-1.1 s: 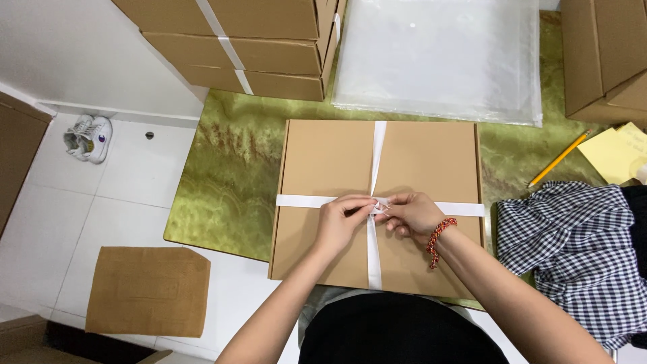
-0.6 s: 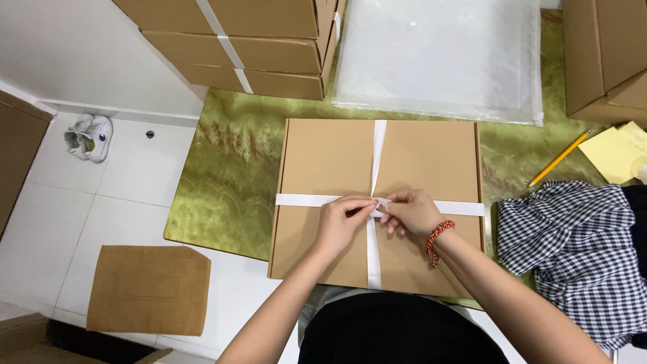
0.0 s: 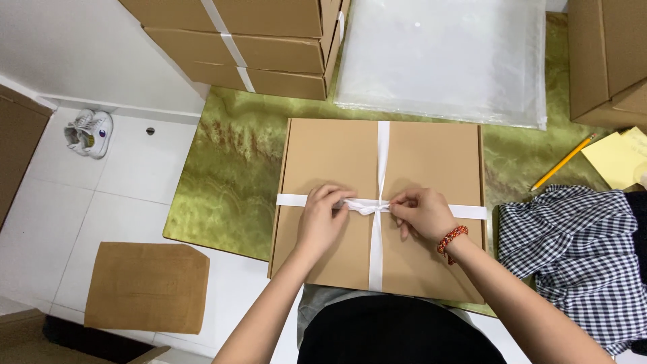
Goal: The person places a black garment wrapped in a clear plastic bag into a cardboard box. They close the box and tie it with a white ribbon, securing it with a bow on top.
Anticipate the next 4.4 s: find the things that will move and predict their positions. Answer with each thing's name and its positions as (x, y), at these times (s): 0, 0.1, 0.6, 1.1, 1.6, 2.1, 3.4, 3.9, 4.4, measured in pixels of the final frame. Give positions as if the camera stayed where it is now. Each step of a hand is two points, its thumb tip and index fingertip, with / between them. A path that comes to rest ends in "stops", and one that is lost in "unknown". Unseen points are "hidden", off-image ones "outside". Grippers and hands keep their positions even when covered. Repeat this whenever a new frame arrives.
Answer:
left hand: (345, 207)/(355, 195) (359, 211)/(363, 191) (370, 213)/(374, 208) (372, 212)/(375, 208) (371, 212)/(373, 206) (364, 212)/(365, 201) (304, 159)/(322, 144) (376, 217)/(380, 196) (375, 211)/(372, 210)
right hand: (393, 212)/(390, 211) (391, 211)/(388, 209) (386, 204)/(383, 203) (381, 206)/(378, 202) (385, 213)/(382, 207) (384, 207)/(381, 201) (481, 149)/(450, 137) (400, 209)/(392, 198) (384, 211)/(386, 208)

